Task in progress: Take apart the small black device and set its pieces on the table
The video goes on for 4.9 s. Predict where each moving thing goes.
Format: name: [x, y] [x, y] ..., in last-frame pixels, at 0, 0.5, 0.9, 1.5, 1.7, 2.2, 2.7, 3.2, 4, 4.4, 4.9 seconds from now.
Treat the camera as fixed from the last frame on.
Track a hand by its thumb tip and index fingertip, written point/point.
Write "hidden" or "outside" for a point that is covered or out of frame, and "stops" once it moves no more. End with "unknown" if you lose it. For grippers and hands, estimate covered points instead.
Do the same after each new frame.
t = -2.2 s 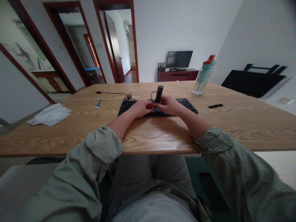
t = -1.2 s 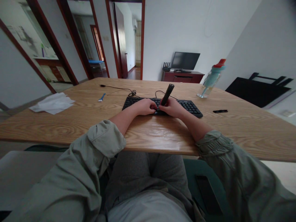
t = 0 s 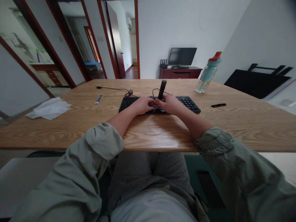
slim black stick-shaped device: [161, 91] [160, 92] [159, 92] [160, 93] [159, 93] [164, 94] [166, 93] [166, 96] [159, 94] [164, 94] [163, 93]
left hand: [154, 109]/[156, 108] [152, 109]/[154, 108] [152, 110]/[153, 112] [148, 110]/[154, 112] [149, 109]/[153, 111] [151, 109]/[154, 110] [153, 109]/[154, 109] stops
right hand: [155, 101]/[156, 103] [153, 105]/[156, 104] [151, 106]/[155, 102] [153, 109]/[154, 108] [152, 108]/[154, 108] [153, 106]/[156, 107] [155, 102]/[158, 105] [155, 104]/[159, 106] [156, 108]/[151, 106] [157, 105]/[154, 105] [157, 98]/[157, 98]

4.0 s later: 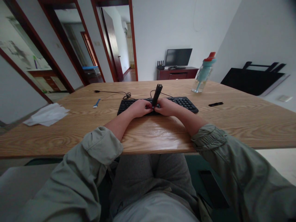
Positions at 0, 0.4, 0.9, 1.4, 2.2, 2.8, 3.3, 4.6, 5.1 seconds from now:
slim black stick-shaped device: [157, 96] [161, 96] [160, 94] [158, 94] [155, 93] [150, 93] [160, 89] [169, 98] [236, 100]
left hand: [152, 110]/[152, 111] [152, 109]/[151, 110] [151, 110]/[152, 111] [151, 110]/[151, 111] [151, 111]/[150, 112] [150, 111]/[149, 109] [150, 111]/[151, 111] [142, 101]/[142, 102] [122, 101]/[120, 102]
right hand: [154, 110]/[149, 108] [155, 107]/[152, 107] [154, 100]/[154, 100] [152, 101]/[152, 101] [148, 96]/[150, 98] [144, 92]/[145, 96] [152, 86]/[155, 93] [170, 103]/[170, 103] [227, 106]/[230, 104]

